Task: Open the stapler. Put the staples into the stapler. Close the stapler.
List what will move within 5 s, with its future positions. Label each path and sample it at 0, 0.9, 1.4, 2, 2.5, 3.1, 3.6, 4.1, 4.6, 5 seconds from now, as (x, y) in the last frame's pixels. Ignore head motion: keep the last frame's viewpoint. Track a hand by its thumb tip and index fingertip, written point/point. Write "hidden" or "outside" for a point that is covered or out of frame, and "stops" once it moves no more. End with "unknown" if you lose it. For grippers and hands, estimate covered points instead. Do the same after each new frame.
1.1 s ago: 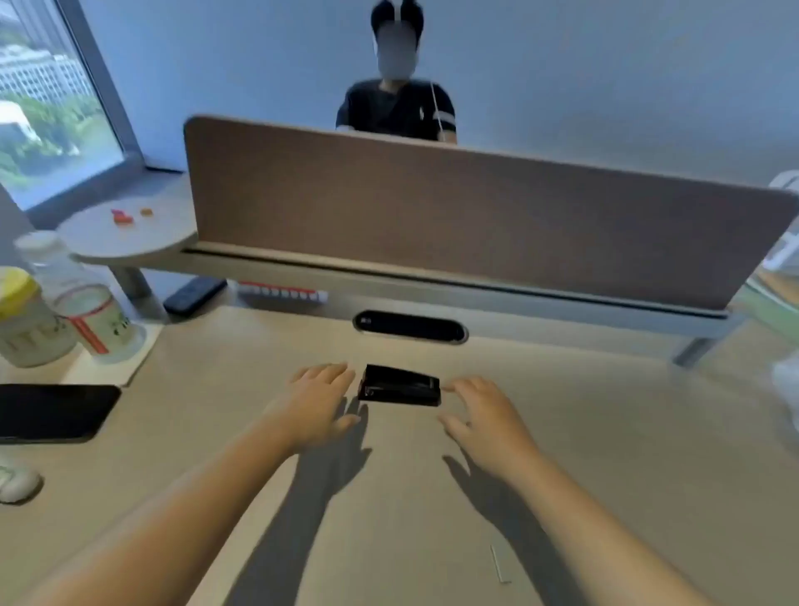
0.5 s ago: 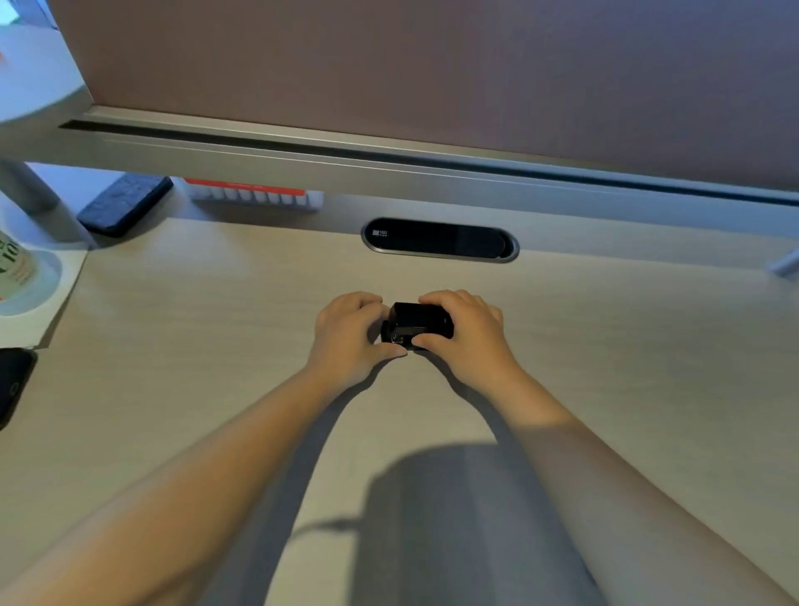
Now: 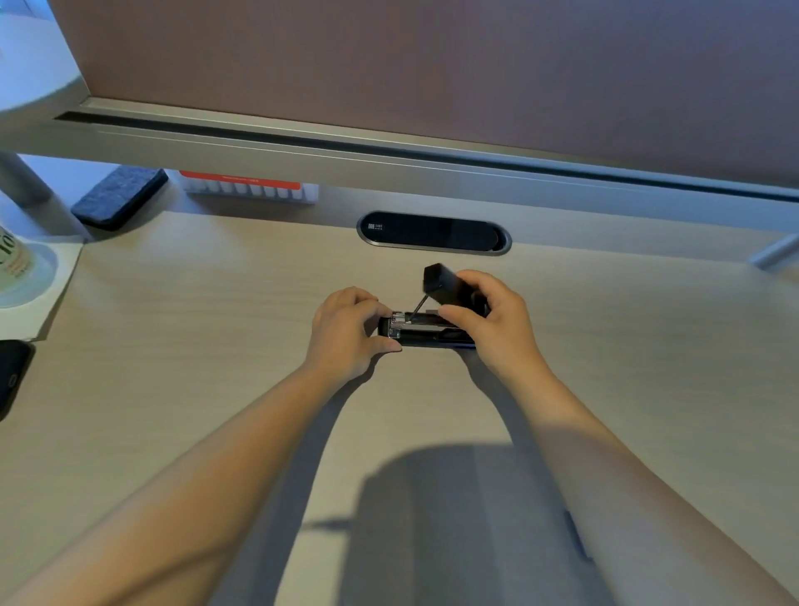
black stapler: (433, 324) (478, 386) (489, 451) (491, 581) outside outside outside outside outside outside
silver strip of staples: (576, 535) (576, 535) (576, 535) outside outside outside outside outside stops
left hand: (400, 339)/(391, 313) (419, 400)/(404, 365) (429, 470)/(409, 427) (427, 599)/(411, 538) outside/(426, 603) outside/(424, 595) outside/(420, 590) outside/(401, 571) outside/(383, 563) outside/(403, 560)
right hand: (440, 306)/(439, 277) (583, 355)/(569, 352) (558, 539)/(594, 497) outside outside outside outside outside outside outside

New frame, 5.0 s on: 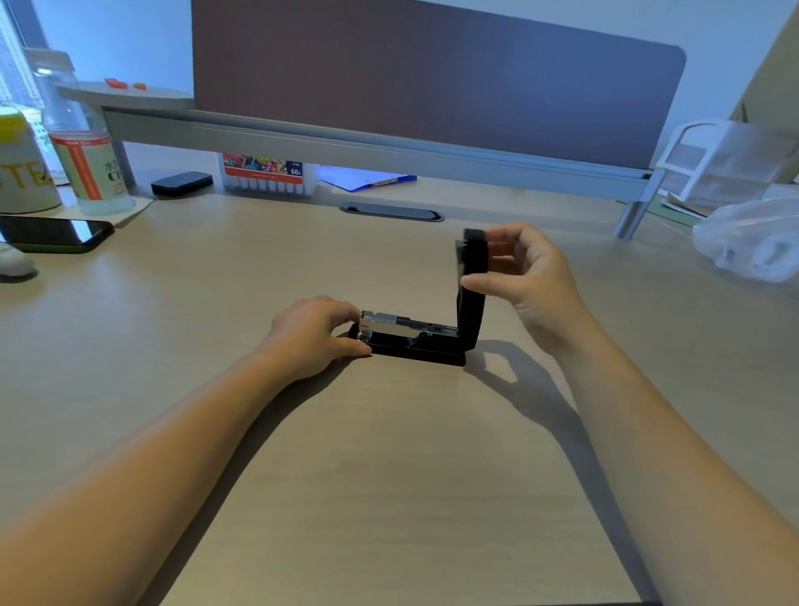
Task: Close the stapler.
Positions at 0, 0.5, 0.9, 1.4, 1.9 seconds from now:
black stapler: (422, 337) (402, 325) (411, 327) (414, 330) (415, 321)
left hand: (373, 342)/(365, 315) (375, 343)/(366, 315) (381, 286)/(375, 317) (383, 305)/(365, 340) (375, 334)/(367, 315)
right hand: (458, 281)/(478, 239) (384, 312)/(384, 276) (424, 340)/(428, 310) (430, 346)/(437, 312) (446, 341)/(448, 312)

